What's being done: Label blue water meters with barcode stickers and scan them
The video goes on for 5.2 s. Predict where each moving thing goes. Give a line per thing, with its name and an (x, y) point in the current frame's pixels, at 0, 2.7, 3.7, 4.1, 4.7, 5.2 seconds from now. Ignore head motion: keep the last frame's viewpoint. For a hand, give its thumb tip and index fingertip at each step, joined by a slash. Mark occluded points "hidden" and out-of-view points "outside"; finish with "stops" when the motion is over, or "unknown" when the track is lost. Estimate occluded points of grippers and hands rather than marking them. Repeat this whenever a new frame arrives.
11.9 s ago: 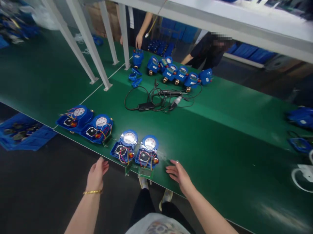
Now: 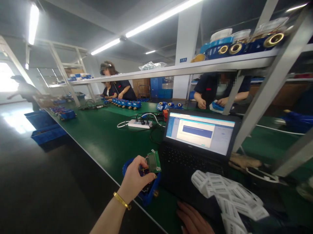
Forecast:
blue water meter with loose circuit board: (143, 179) (147, 177) (146, 173) stops
strip of white barcode stickers: (227, 198) (228, 201) (232, 201) (237, 201) (242, 194) (238, 195)
left hand: (152, 174)/(144, 169) (157, 162)/(149, 166) unknown

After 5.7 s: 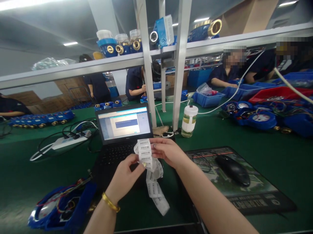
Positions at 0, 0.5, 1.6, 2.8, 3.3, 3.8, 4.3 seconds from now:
strip of white barcode stickers: (151, 168) (144, 167) (151, 163) (144, 173) (144, 172) (145, 170) (149, 172)
left hand: (145, 162)/(146, 158) (135, 131)/(136, 130) (125, 145)/(124, 143) (133, 151)/(137, 146) (132, 151)/(135, 145) (132, 150)/(128, 140) (144, 157)/(141, 148)
right hand: (152, 146)/(147, 142) (153, 156)/(151, 149) (155, 149)/(154, 141) (150, 169)/(148, 159) (149, 169)/(150, 165) (152, 172)/(149, 168) (155, 166)/(153, 161)

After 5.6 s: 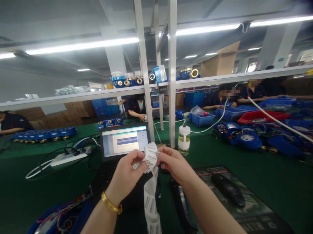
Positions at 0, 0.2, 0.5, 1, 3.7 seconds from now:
strip of white barcode stickers: (151, 177) (147, 178) (150, 179) (150, 176) (157, 161)
left hand: (149, 162)/(147, 162) (145, 157)/(141, 161) (144, 147)/(135, 156) (144, 144)/(141, 156) unknown
right hand: (155, 154)/(157, 157) (156, 163)/(158, 166) (154, 174)/(149, 167) (155, 172)/(152, 170) (167, 177)/(167, 181)

